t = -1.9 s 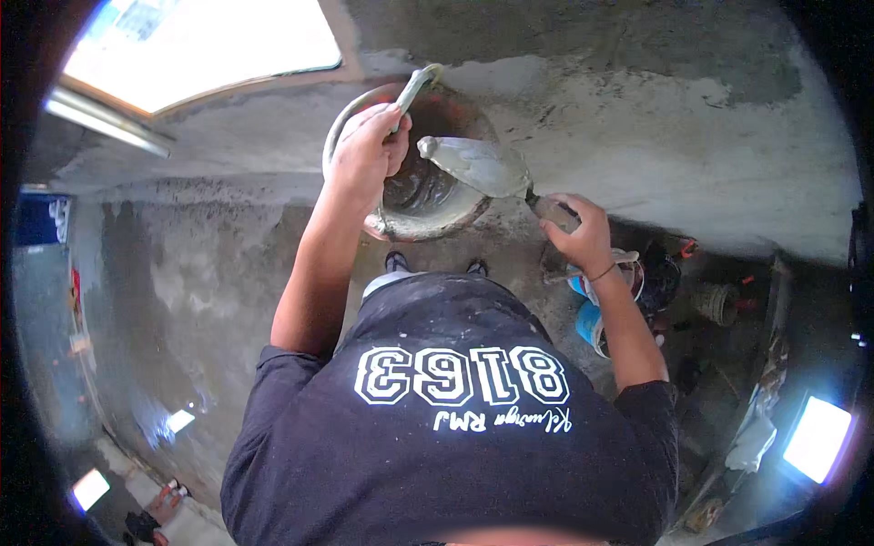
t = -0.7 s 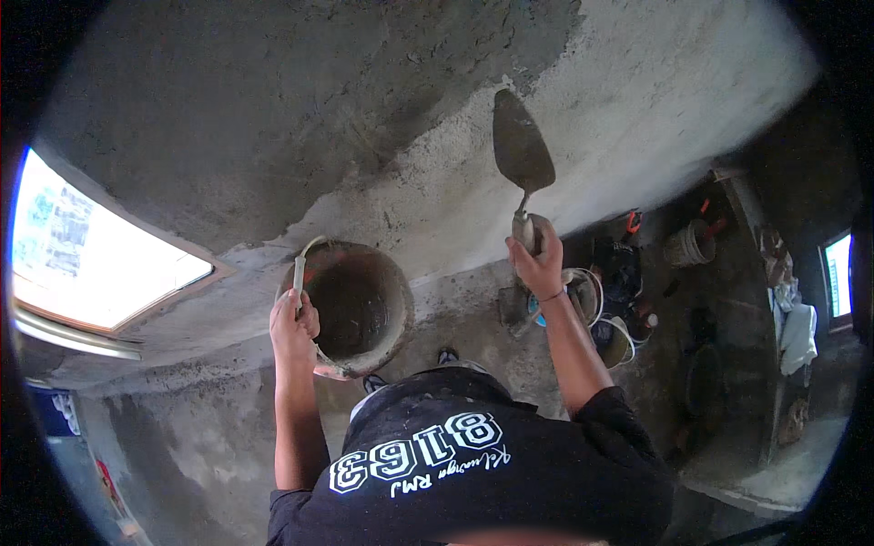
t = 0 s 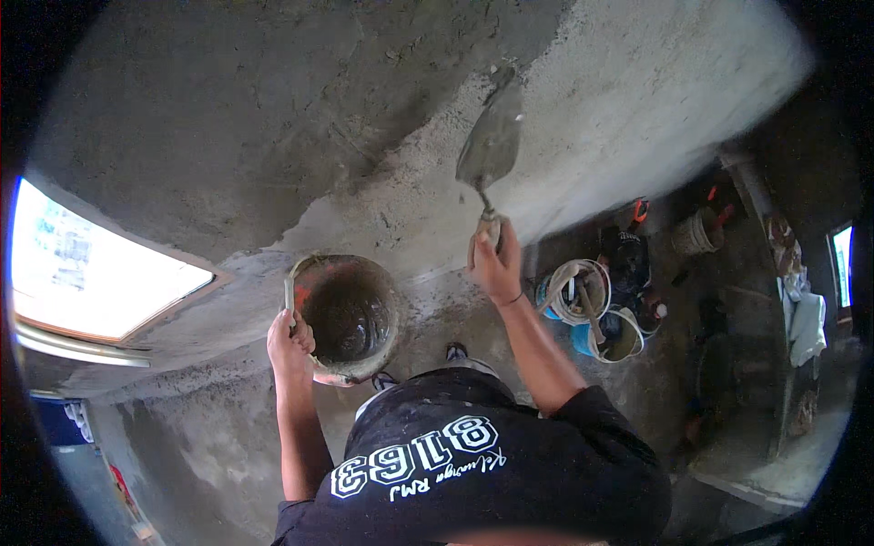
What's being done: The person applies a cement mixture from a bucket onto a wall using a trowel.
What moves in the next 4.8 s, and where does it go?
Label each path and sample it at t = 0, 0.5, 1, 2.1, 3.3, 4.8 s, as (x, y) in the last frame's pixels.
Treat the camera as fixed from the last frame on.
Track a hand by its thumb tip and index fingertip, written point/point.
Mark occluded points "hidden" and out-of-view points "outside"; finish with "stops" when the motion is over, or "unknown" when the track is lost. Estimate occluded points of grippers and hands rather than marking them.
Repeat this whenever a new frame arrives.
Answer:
cement-coated orange bucket: (341, 320) (333, 332) (324, 346) (326, 349) (335, 349) (341, 347)
pointed masonry trowel: (488, 158) (444, 149) (473, 114) (502, 112) (453, 167) (480, 116)
right hand: (481, 232)/(477, 226) (434, 220)/(430, 223) (452, 180)/(444, 187) (487, 186)/(479, 190) (466, 225)/(467, 219) (473, 182)/(482, 187)

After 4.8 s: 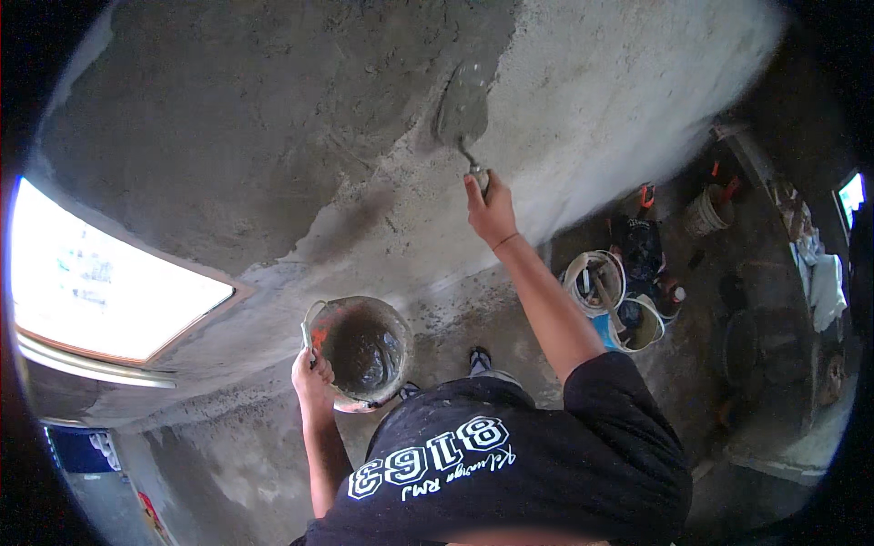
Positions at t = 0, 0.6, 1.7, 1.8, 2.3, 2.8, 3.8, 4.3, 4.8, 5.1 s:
cement-coated orange bucket: (359, 352) (346, 353) (336, 359) (337, 359) (337, 360) (334, 364) (336, 357) (325, 356) (323, 347) (321, 345)
pointed masonry trowel: (464, 120) (491, 105) (476, 113) (466, 119) (492, 130) (430, 197) (440, 132) (399, 269) (400, 322) (415, 321)
left hand: (305, 348)/(315, 356) (296, 345)/(304, 352) (291, 350)/(297, 358) (291, 350)/(297, 358) (290, 351)/(297, 358) (288, 354)/(294, 363) (287, 351)/(295, 361) (277, 339)/(287, 345) (255, 312)/(266, 319) (255, 304)/(265, 310)
right hand: (466, 181)/(477, 186) (492, 155)/(490, 172) (469, 179)/(466, 192) (459, 173)/(456, 187) (470, 191)/(461, 199) (433, 242)/(440, 240) (436, 182)/(438, 185) (435, 317)/(445, 296) (442, 335)/(440, 312) (451, 337)/(457, 317)

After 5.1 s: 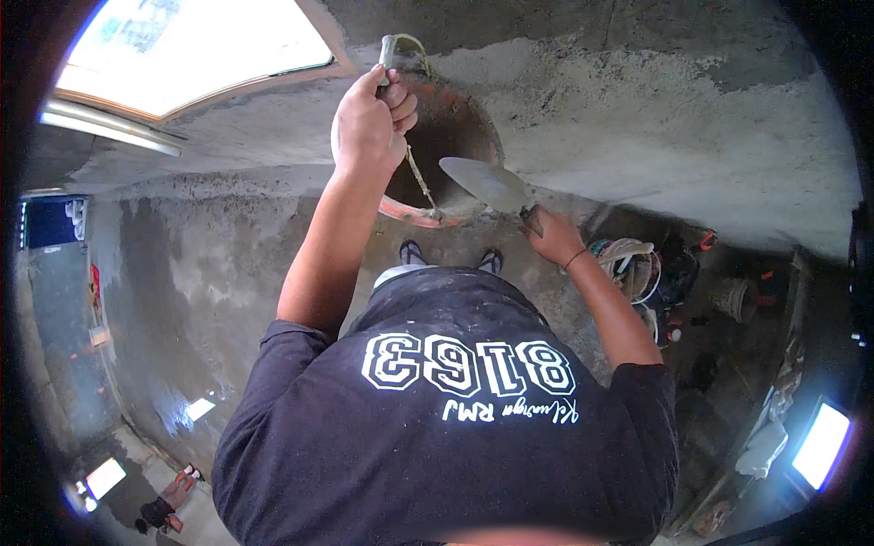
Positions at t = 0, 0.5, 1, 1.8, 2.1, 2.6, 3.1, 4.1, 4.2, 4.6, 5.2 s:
cement-coated orange bucket: (432, 153) (458, 158) (482, 164) (462, 163) (456, 162) (460, 164) (453, 186) (495, 210) (491, 212) (434, 161) (425, 168)
pointed masonry trowel: (497, 191) (519, 237) (603, 262) (543, 239) (526, 238) (552, 216) (532, 238) (530, 263) (526, 268) (498, 229) (607, 167)
left hand: (380, 68)/(392, 79) (412, 86)/(422, 99) (462, 99)/(469, 116) (482, 86)/(493, 107) (481, 95)/(488, 116) (480, 99)/(488, 119) (510, 139)/(514, 161) (540, 130)/(541, 157) (541, 138)/(539, 166) (462, 118)/(475, 135) (370, 114)/(382, 129)
right hand: (523, 228)/(536, 214) (538, 270)/(551, 257) (602, 301)/(616, 290) (586, 285)/(592, 260) (576, 295)/(581, 264) (616, 259)/(608, 235) (599, 278)/(584, 253) (596, 286)/(581, 273) (584, 301)/(567, 282) (540, 302)/(544, 259) (587, 245)/(610, 229)

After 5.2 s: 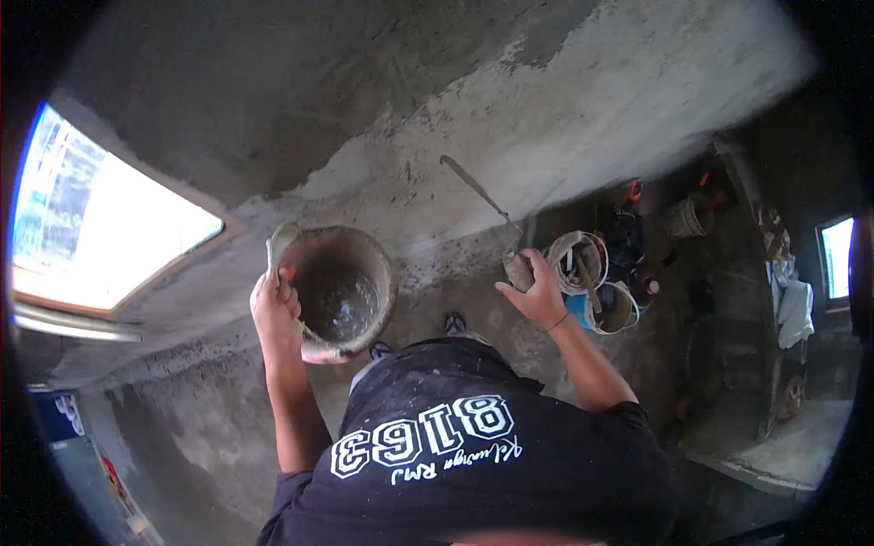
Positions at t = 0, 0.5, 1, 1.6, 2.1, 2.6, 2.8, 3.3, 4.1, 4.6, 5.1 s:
cement-coated orange bucket: (335, 292) (341, 283) (346, 286) (348, 278) (350, 279) (347, 280) (342, 283) (330, 279) (334, 288) (333, 295) (348, 297)
pointed masonry trowel: (489, 202) (514, 125) (495, 101) (473, 96) (486, 99) (491, 87) (500, 118) (506, 80) (494, 92) (526, 73) (515, 109)
left hand: (272, 268)/(286, 276) (276, 275)/(287, 284) (280, 285)/(291, 291) (282, 282)/(294, 290) (286, 275)/(298, 282) (284, 275)/(294, 283) (279, 274)/(289, 281) (277, 265)/(285, 276) (291, 265)/(298, 274) (286, 271)/(295, 279) (296, 279)/(304, 288)
right hand: (506, 279)/(520, 253) (519, 197)/(528, 176) (502, 167)/(500, 151) (473, 160)/(464, 156) (488, 171)/(482, 167) (476, 151)/(472, 159) (485, 172)/(477, 179) (479, 141)/(472, 152) (474, 143)/(463, 154) (509, 129)/(489, 138) (494, 148)/(480, 158)

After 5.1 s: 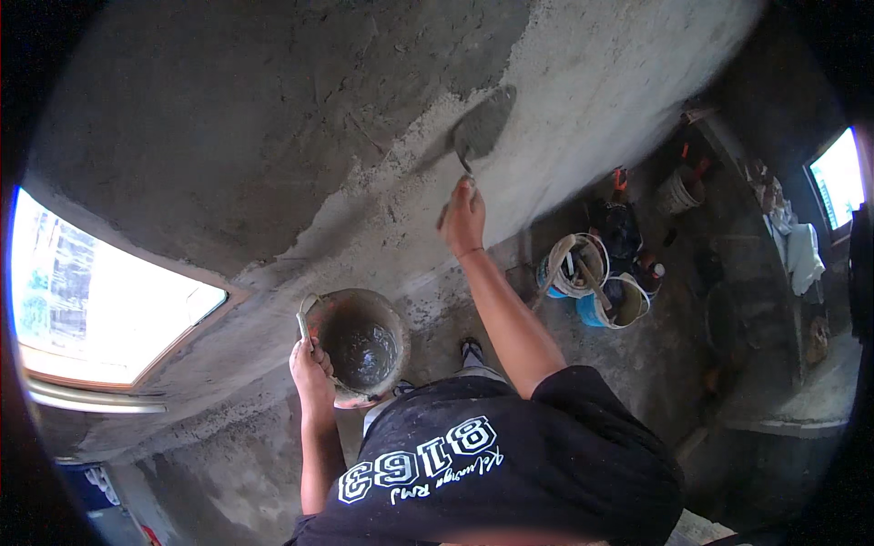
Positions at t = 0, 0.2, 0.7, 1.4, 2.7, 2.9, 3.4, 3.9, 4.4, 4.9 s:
cement-coated orange bucket: (356, 347) (359, 349) (355, 345) (340, 353) (341, 351) (343, 353) (339, 355) (337, 356) (339, 354) (344, 355)
pointed masonry trowel: (478, 136) (490, 136) (468, 165) (431, 169) (441, 133) (437, 179) (405, 165) (428, 149) (422, 147) (415, 152)
right hand: (466, 179)/(456, 191) (477, 185)/(467, 197) (454, 211)/(442, 221) (425, 221)/(416, 230) (436, 186)/(429, 199) (432, 221)/(425, 234) (412, 215)/(400, 234) (428, 203)/(421, 222) stops

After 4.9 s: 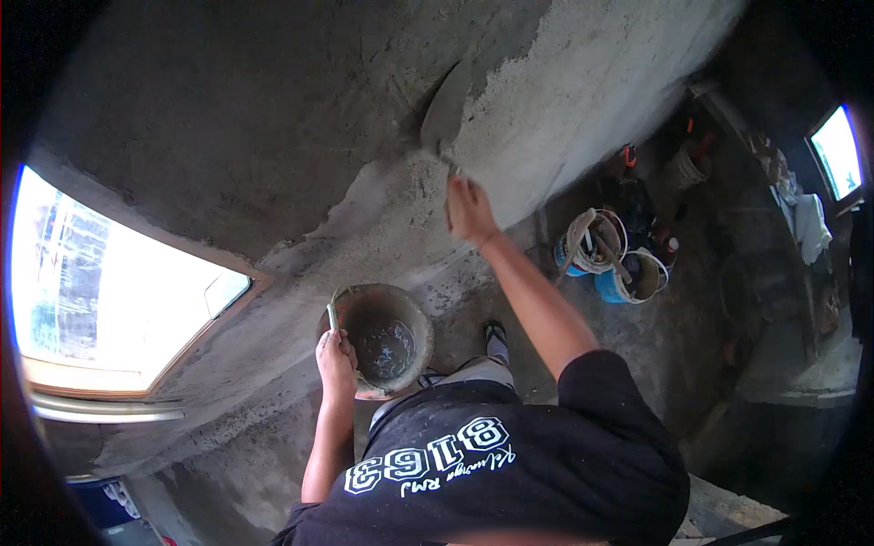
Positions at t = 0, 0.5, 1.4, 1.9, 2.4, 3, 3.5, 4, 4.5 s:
cement-coated orange bucket: (377, 340) (389, 335) (422, 321) (421, 322) (418, 320) (412, 314) (424, 308) (416, 313) (397, 298)
pointed masonry trowel: (442, 124) (447, 142) (462, 121) (452, 124) (469, 213) (424, 289) (431, 287) (439, 286) (480, 252)
left hand: (333, 330)/(342, 335) (341, 328)/(350, 333) (366, 323)/(377, 325) (364, 326)/(376, 327) (368, 314)/(379, 318) (408, 298)/(403, 291) (430, 251)/(443, 259) (404, 283)/(418, 286) (373, 291)/(385, 296)
right hand: (460, 175)/(453, 200) (466, 188)/(465, 188) (482, 171)/(486, 167) (472, 176)/(476, 171) (520, 238)/(516, 213) (453, 259)/(443, 255) (478, 287)/(475, 284) (485, 279)/(477, 260) (530, 269)/(529, 248)

